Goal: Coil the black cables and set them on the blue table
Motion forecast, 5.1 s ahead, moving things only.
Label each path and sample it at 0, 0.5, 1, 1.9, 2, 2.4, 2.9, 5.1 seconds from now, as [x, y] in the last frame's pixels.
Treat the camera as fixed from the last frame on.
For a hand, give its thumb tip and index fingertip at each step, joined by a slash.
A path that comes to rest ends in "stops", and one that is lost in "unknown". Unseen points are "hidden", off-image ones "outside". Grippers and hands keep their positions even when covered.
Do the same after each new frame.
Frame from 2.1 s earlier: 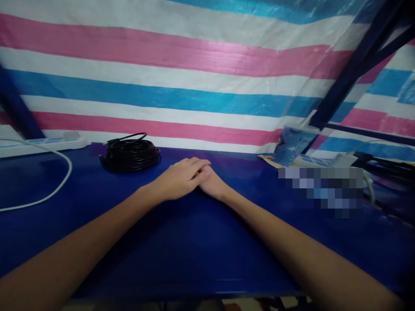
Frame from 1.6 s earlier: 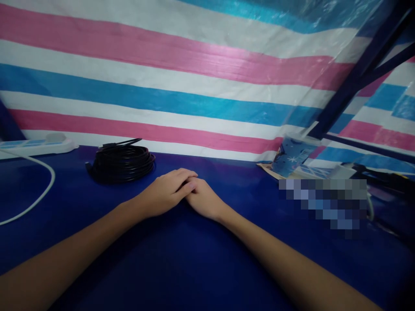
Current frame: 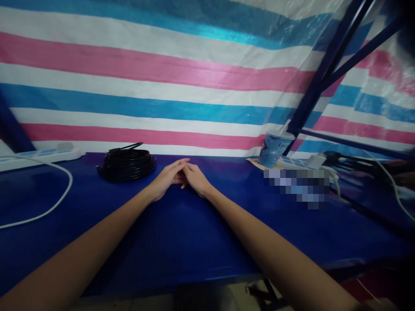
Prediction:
left hand: [187, 163]/[190, 160] [181, 166]/[188, 161] [179, 170]/[188, 162] [183, 165]/[184, 154] [184, 163]/[181, 151] [159, 148]/[158, 128] [144, 160]/[140, 160] unknown
right hand: [179, 162]/[173, 170] [176, 162]/[171, 171] [175, 165]/[172, 174] [177, 166]/[170, 162] [178, 164]/[171, 160] [176, 169]/[173, 161] [174, 179]/[169, 179] [127, 178]/[128, 174]

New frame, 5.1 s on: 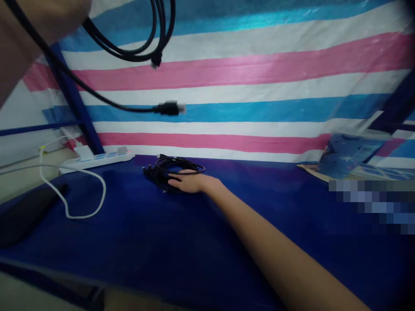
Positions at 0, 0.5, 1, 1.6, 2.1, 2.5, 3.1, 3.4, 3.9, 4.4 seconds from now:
black HDMI cable: hidden [120, 78] [112, 59] [182, 124] [248, 180] [250, 176] [241, 168] [234, 167] [235, 172] [226, 183]
right hand: [169, 181]/[169, 177] [185, 199]/[185, 183] [171, 169]/[166, 166] [198, 201]/[189, 181] [264, 147]/[257, 152] [236, 155]/[222, 154] [234, 163]/[236, 152] [236, 159]/[235, 146] [237, 161]/[236, 161] [214, 187]/[217, 184]

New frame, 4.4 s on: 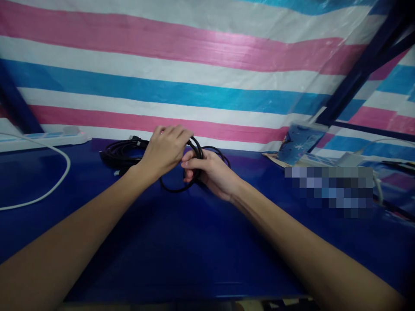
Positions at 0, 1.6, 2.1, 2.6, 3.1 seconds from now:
black HDMI cable: [192, 161] [194, 160] [186, 152] [213, 156] [205, 166]
left hand: [182, 144]/[189, 138] [188, 139]/[190, 116] [184, 152]/[174, 154] [193, 144]/[195, 152] [185, 152]/[190, 154]
right hand: [178, 166]/[183, 163] [185, 157]/[186, 172] [167, 188]/[161, 163] unknown

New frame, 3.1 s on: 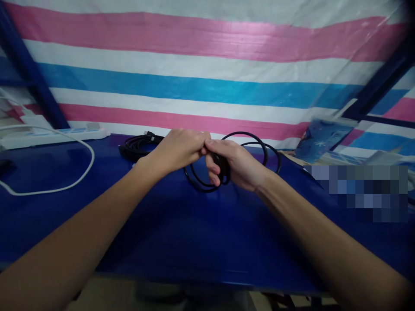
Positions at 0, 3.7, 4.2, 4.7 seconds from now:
black HDMI cable: [224, 161] [233, 141] [235, 135] [207, 125]
left hand: [202, 146]/[207, 149] [235, 144]/[223, 153] [240, 174]/[241, 167] [206, 118]/[168, 135]
right hand: [204, 140]/[208, 158] [236, 128]/[249, 134] [227, 137]/[234, 143] [216, 134]/[216, 134]

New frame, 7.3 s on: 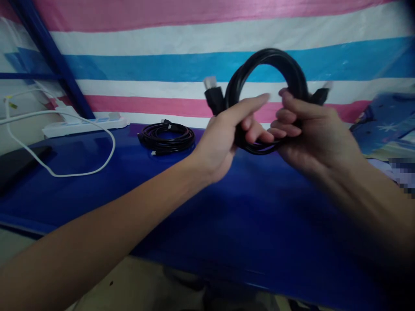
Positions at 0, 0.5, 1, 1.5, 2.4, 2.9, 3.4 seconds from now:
black HDMI cable: [267, 100] [281, 133] [247, 149] [246, 115] [251, 148] [253, 142] [267, 143]
left hand: [273, 102]/[248, 133] [267, 128]/[260, 141] [260, 141]/[246, 148] [223, 98]/[198, 112] [242, 132]/[232, 137] unknown

